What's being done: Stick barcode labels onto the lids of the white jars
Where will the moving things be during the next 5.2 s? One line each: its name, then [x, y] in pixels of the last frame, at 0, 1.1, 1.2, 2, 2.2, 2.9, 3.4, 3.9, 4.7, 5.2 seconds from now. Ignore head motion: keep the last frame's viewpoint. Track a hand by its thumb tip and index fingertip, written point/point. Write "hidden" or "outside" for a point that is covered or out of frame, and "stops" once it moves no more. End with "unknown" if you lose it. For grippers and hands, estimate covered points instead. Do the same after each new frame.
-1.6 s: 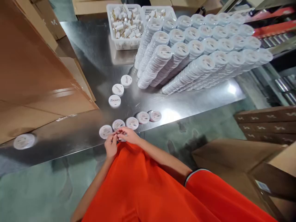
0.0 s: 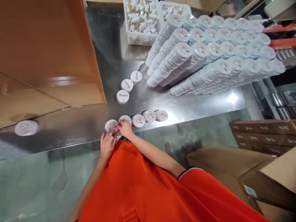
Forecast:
white round jar: [111, 126] [111, 126] [111, 126] [111, 126] [111, 126] [111, 126] [111, 125] [121, 121] [140, 121] [136, 121]
white round jar: [125, 121] [125, 121] [125, 121] [125, 121] [125, 121] [124, 120] [134, 116] [150, 112] [153, 115] hidden
strip of barcode labels: hidden hidden hidden hidden hidden [116, 138] [118, 135] [131, 131] [145, 133] [134, 134]
left hand: [115, 138]/[115, 142] [115, 138]/[118, 138] [115, 138]/[118, 138] [116, 138]/[117, 139] [115, 138]/[117, 138] [115, 136]/[116, 140] [117, 134]/[116, 136] [129, 127]/[128, 130] [145, 131]/[143, 135] unknown
right hand: [118, 125]/[118, 126] [116, 124]/[117, 125] [116, 124]/[116, 125] [116, 124]/[117, 125] [115, 124]/[117, 124] [123, 122]/[123, 118] [132, 124]/[132, 115] [146, 118]/[149, 110] [154, 119]/[153, 111] [135, 128]/[132, 118]

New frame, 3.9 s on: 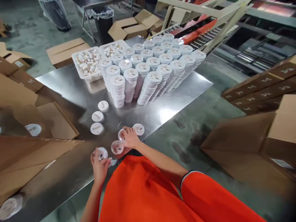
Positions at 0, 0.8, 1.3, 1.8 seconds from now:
white round jar: [102, 154] [118, 146] [115, 148] [113, 150]
strip of barcode labels: [112, 162] [122, 159] [112, 166] [101, 172]
left hand: [108, 159]/[109, 162] [121, 158]/[122, 162] unknown
right hand: [120, 143]/[121, 133] [128, 140]/[125, 132] [116, 156]/[110, 148] [115, 156]/[109, 147]

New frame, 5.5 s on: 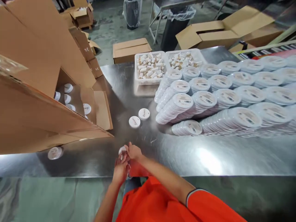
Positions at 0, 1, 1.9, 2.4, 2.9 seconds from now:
white round jar: [123, 152] [116, 159] [109, 163] stops
white round jar: [135, 122] [129, 155] [124, 157] [122, 160] [122, 160]
strip of barcode labels: [128, 176] hidden hidden [116, 177] [121, 176]
left hand: [127, 167]/[128, 169] [120, 172]/[120, 177] [114, 175]/[115, 180] [114, 173]/[114, 178] [117, 173]/[119, 177]
right hand: [126, 146]/[128, 147] [133, 154]/[132, 150] [126, 161]/[124, 151] [131, 151]/[131, 141] [140, 123]/[139, 116]

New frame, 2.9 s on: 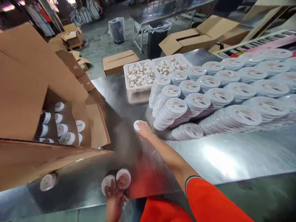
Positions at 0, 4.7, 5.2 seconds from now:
white round jar: [139, 126] [133, 177] [133, 177]
white round jar: hidden [134, 136] [141, 150]
white round jar: hidden [115, 130] [126, 142]
right hand: [138, 133]/[136, 126] [117, 145]/[113, 139] [143, 164]/[137, 152]

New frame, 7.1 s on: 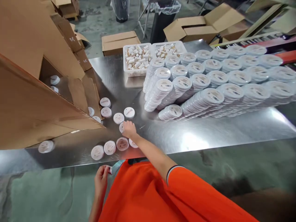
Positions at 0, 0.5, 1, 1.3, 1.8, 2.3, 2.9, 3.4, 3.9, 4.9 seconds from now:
white round jar: [124, 128] [146, 138] stops
strip of barcode labels: [110, 170] [118, 155] [140, 150] [145, 152] [147, 151] [146, 151] [149, 157] hidden hidden hidden
left hand: [108, 166]/[109, 172] [116, 151]/[117, 157] [140, 148]/[140, 152] [147, 152]/[144, 153] [148, 149]/[146, 154] [148, 147]/[145, 154] [148, 154]/[147, 157] stops
right hand: [124, 132]/[125, 124] [149, 146]/[143, 134] [141, 151]/[140, 148] [146, 151]/[147, 150] [149, 149]/[149, 151] [149, 148]/[149, 151] [154, 141]/[154, 144] [152, 140]/[152, 142] stops

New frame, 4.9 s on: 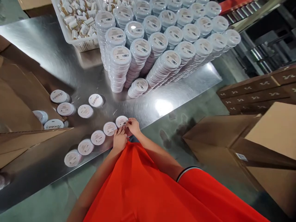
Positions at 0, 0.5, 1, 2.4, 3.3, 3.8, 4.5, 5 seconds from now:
strip of barcode labels: hidden hidden [122, 135] [118, 146] [112, 141] [105, 143] [103, 153] [106, 153]
left hand: [127, 137]/[127, 137] [126, 137]/[127, 137] [118, 132]/[120, 133] [115, 142]/[117, 144] [109, 138]/[113, 140] [105, 145]/[106, 145] [99, 147]/[100, 156] [104, 149]/[106, 152]
right hand: [127, 122]/[127, 124] [124, 122]/[128, 121] [122, 133]/[122, 131] [115, 128]/[115, 129] [112, 129]/[112, 129] [106, 143]/[106, 141] [103, 138]/[104, 139] [103, 136]/[104, 136]

